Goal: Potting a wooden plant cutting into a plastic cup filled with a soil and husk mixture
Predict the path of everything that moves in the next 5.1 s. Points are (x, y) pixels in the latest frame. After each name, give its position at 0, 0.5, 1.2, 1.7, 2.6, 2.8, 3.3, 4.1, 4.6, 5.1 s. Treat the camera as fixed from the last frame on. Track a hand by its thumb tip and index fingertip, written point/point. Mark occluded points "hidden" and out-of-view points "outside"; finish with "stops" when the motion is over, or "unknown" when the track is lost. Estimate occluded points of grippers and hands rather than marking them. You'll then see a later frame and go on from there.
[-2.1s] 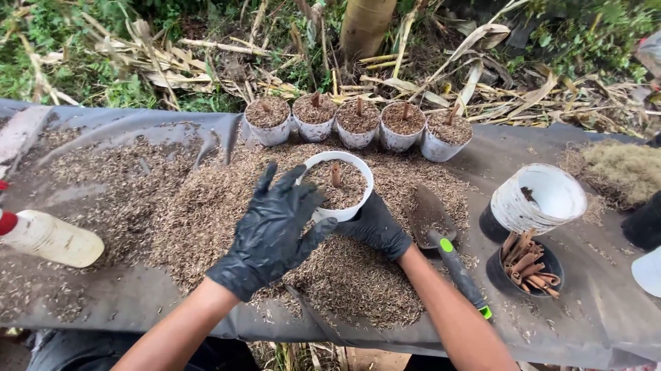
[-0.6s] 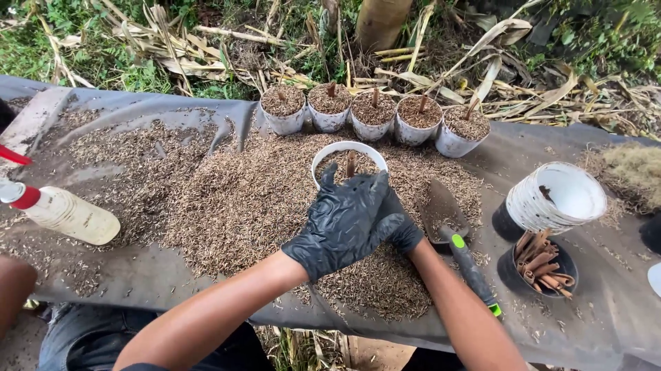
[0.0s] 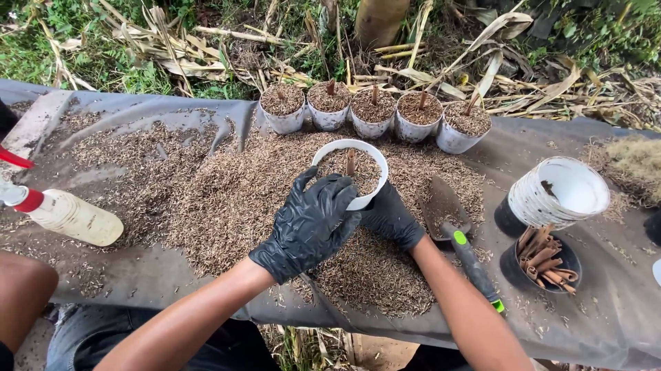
left hand: (357, 214)/(357, 187) (352, 203)/(349, 177) (353, 191)/(358, 155) (351, 166)/(359, 167) (333, 215)/(339, 180) (334, 202)/(342, 162) (347, 203)/(353, 155) (351, 201)/(352, 155) (345, 184)/(346, 142) (336, 189)/(341, 155)

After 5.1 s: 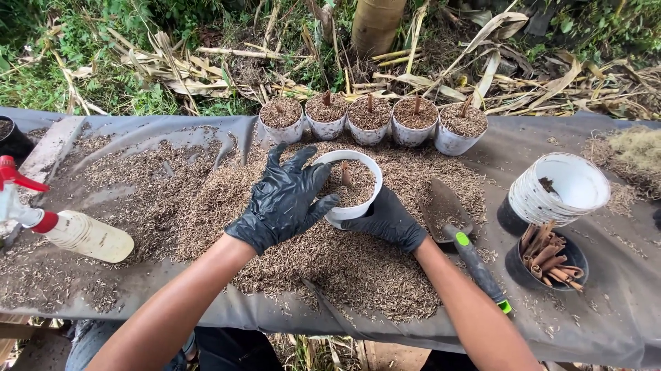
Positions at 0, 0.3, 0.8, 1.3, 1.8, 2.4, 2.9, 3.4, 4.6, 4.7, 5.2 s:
left hand: (335, 198)/(338, 164) (333, 205)/(334, 175) (340, 222)/(338, 186) (348, 228)/(345, 190) (355, 229)/(352, 191) (347, 223)/(348, 171) (345, 208)/(346, 161) (346, 209)/(346, 166) (392, 176)/(348, 139) (380, 166)/(336, 152) (327, 202)/(318, 178)
right hand: (348, 226)/(351, 173) (345, 226)/(352, 172) (344, 229)/(355, 175) (346, 231)/(354, 177) (344, 225)/(352, 177) (350, 230)/(355, 179) (347, 221)/(353, 171) (347, 226)/(353, 176) (342, 227)/(342, 198) (342, 227)/(343, 198) (397, 263)/(398, 235)

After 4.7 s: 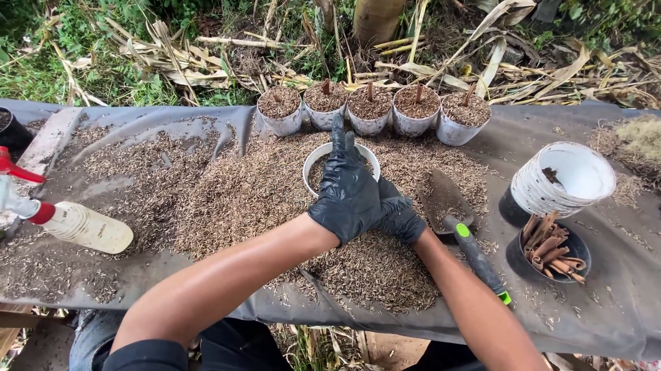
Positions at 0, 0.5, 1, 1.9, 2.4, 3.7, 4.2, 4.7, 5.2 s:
left hand: (381, 159)/(336, 144) (327, 195)/(318, 171) (341, 209)/(317, 179) (383, 230)/(372, 187) (360, 223)/(359, 186) (347, 207)/(345, 178) (343, 195)/(350, 160) (341, 193)/(353, 167) (321, 206)/(311, 146)
right hand: (342, 221)/(343, 191) (398, 257)/(399, 229) (403, 278)/(407, 248) (345, 219)/(356, 189) (344, 218)/(350, 173) (349, 220)/(354, 174) (344, 218)/(349, 164) stops

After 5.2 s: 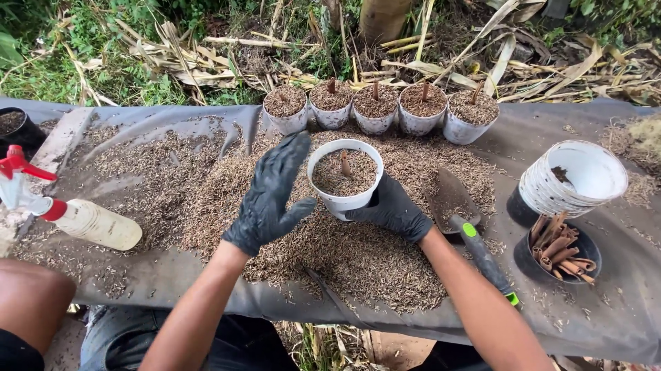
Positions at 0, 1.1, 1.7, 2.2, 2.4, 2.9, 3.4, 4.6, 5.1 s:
left hand: (324, 201)/(314, 142) (315, 220)/(314, 193) (314, 113)/(296, 104) (357, 119)/(342, 105) (353, 123)/(346, 112) (357, 120)/(368, 114) (344, 193)/(331, 153) (344, 180)/(345, 153) (347, 171)/(354, 135)

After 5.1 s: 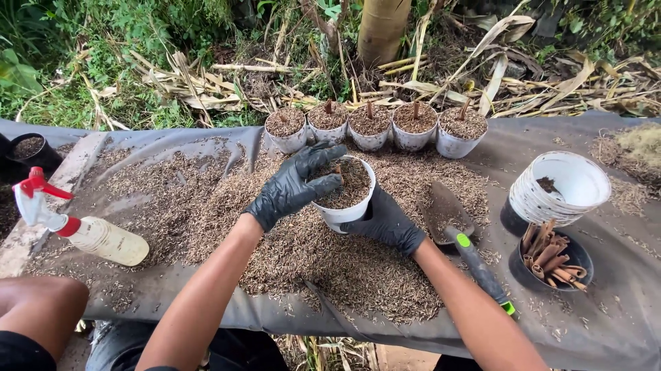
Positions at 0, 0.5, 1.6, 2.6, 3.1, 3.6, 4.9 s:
left hand: (340, 184)/(346, 151) (382, 202)/(366, 173) (329, 226)/(323, 183) (345, 229)/(338, 201) (345, 226)/(343, 189) (340, 221)/(335, 185) (331, 214)/(332, 173)
right hand: (337, 229)/(351, 173) (343, 232)/(346, 204) (340, 230)/(348, 179) stops

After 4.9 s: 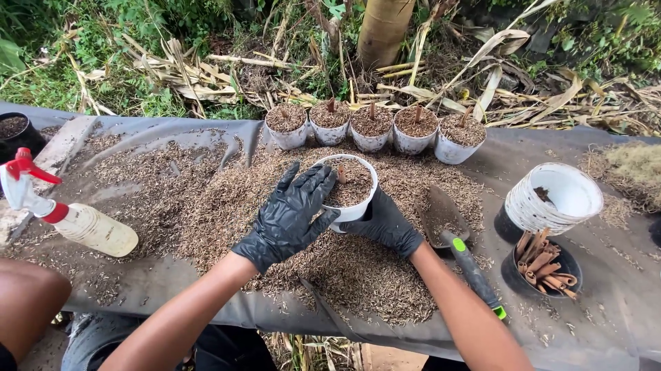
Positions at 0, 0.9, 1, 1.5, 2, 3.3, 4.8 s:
left hand: (334, 214)/(337, 173) (352, 195)/(382, 191) (349, 196)/(377, 189) (379, 235)/(372, 186) (345, 221)/(336, 175) (335, 203)/(337, 161) (331, 203)/(330, 169)

